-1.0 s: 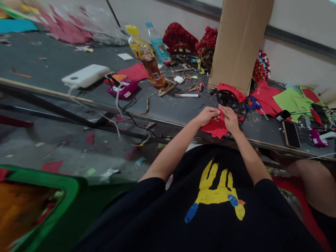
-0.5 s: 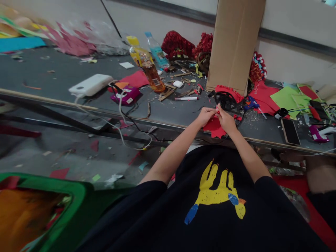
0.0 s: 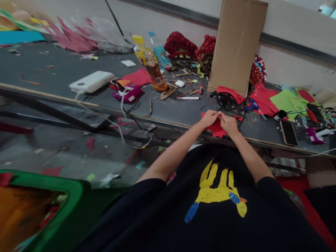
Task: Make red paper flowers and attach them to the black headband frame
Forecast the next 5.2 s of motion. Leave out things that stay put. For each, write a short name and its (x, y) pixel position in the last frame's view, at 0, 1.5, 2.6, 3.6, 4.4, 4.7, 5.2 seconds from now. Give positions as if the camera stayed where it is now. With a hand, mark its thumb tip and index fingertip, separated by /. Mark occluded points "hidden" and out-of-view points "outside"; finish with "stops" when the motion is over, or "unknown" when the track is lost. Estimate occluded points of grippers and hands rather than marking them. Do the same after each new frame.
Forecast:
small red paper flower: (219, 115) (221, 114) (219, 113) (223, 113) (242, 116) (240, 119) (240, 119)
red paper piece for a flower: hidden hidden hidden hidden (201, 115) (205, 114) (215, 110)
left hand: (222, 111)/(218, 120) (220, 115)/(223, 116) (222, 113)/(220, 117) (218, 107)/(220, 114) (217, 111)/(221, 110) (209, 116)/(208, 111) (212, 110)/(214, 106)
right hand: (221, 117)/(219, 113) (222, 112)/(219, 120) (221, 116)/(216, 110) (227, 113)/(222, 112) (242, 114)/(242, 111) (247, 114)/(245, 111) (215, 114)/(213, 109)

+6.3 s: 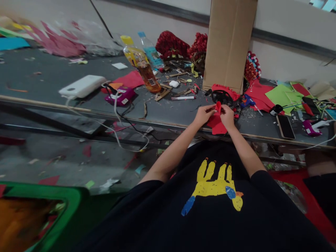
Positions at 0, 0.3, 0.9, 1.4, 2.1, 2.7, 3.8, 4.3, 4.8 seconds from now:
red paper piece for a flower: (218, 108) (209, 101) (218, 107) (216, 109) (217, 109) (213, 110) (216, 109) (213, 110) (216, 109)
left hand: (216, 111)/(217, 106) (213, 106)/(213, 108) (217, 110)/(216, 106) (215, 112)/(217, 106) (215, 113)/(219, 107) (212, 110)/(215, 110) (213, 114)/(217, 109) (211, 111)/(215, 114) (214, 111)/(219, 109)
right hand: (220, 110)/(216, 107) (214, 112)/(209, 104) (220, 105)/(217, 106) (217, 107)/(214, 109) (217, 107)/(216, 114) (213, 110)/(211, 113) (215, 108)/(217, 117) (213, 109)/(214, 117) (215, 111)/(214, 116)

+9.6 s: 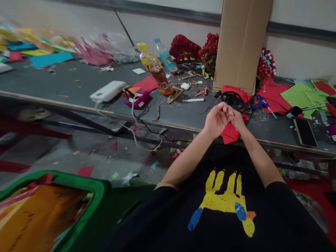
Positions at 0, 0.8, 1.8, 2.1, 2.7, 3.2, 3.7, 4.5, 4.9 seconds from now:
left hand: (221, 104)/(224, 115) (226, 109)/(225, 113) (228, 109)/(227, 112) (228, 110)/(226, 111) (229, 111)/(228, 112) (229, 109)/(225, 113) (227, 108)/(226, 111) (224, 106)/(223, 108) (217, 103)/(222, 107)
right hand: (225, 110)/(224, 113) (227, 109)/(225, 109) (230, 108)/(227, 109) (228, 110)/(227, 111) (229, 109)/(227, 112) (230, 108)/(227, 111) (230, 108)/(227, 111) (231, 107)/(227, 109) (229, 108)/(229, 108)

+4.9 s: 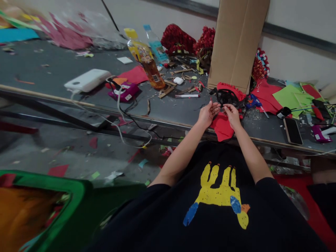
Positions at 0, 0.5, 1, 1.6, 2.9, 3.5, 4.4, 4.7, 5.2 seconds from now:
red paper piece for a flower: (222, 106) (221, 107) (222, 108) (223, 108) (219, 108) (219, 109) (217, 109) stops
left hand: (212, 100)/(217, 104) (220, 106)/(214, 109) (222, 108)/(221, 109) (225, 110)/(223, 110) (217, 107)/(218, 106) (220, 109)/(216, 110) (216, 107)/(215, 109) (214, 107)/(216, 106) (213, 106)/(215, 104)
right hand: (224, 106)/(223, 106) (223, 107)/(221, 107) (221, 108)/(220, 108) (221, 107)/(220, 104) (221, 107)/(219, 105) (218, 110)/(216, 108) stops

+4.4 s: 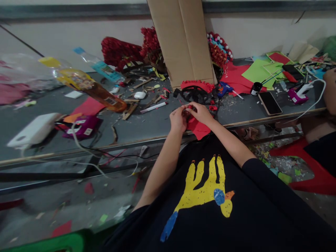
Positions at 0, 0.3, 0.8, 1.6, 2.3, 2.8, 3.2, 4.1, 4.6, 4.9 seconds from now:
left hand: (184, 106)/(185, 108) (182, 106)/(185, 105) (182, 106)/(183, 103) (189, 106)/(188, 105) (189, 106)/(188, 108) (189, 107)/(189, 114) (190, 104)/(192, 113) (190, 103)/(192, 111) stops
right hand: (186, 110)/(185, 108) (186, 110)/(185, 108) (185, 110)/(185, 109) (190, 106)/(187, 104) (187, 108)/(181, 105) (191, 110)/(185, 107) (194, 108)/(187, 105) (192, 107)/(187, 103) stops

